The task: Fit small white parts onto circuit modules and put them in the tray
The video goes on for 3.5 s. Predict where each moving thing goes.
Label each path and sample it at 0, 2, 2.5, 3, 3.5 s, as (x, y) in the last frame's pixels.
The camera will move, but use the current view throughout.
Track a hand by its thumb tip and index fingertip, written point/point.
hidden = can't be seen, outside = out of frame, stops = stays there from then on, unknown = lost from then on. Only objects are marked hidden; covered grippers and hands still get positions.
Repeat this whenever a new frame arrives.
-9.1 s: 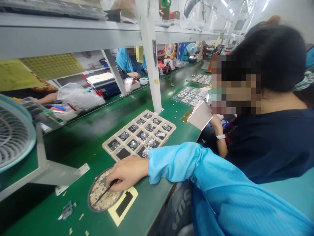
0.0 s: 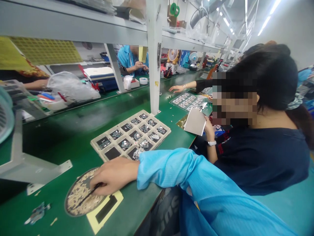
right hand: (93, 192)/(92, 192) (95, 192)/(95, 192) (96, 192)/(98, 191) (98, 194)/(97, 194) (99, 194)/(97, 195)

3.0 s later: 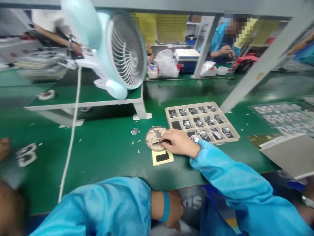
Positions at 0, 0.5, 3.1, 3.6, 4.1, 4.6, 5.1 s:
black tweezers: (160, 142) (160, 142) (184, 112) stops
left hand: (180, 231)/(177, 216) (178, 227)/(177, 219) (181, 230)/(179, 209) stops
right hand: (162, 142)/(161, 142) (162, 143)/(160, 143) (182, 111)/(179, 113) (183, 110)/(179, 114) (183, 110)/(180, 114) (184, 109)/(181, 113) (182, 111)/(180, 113)

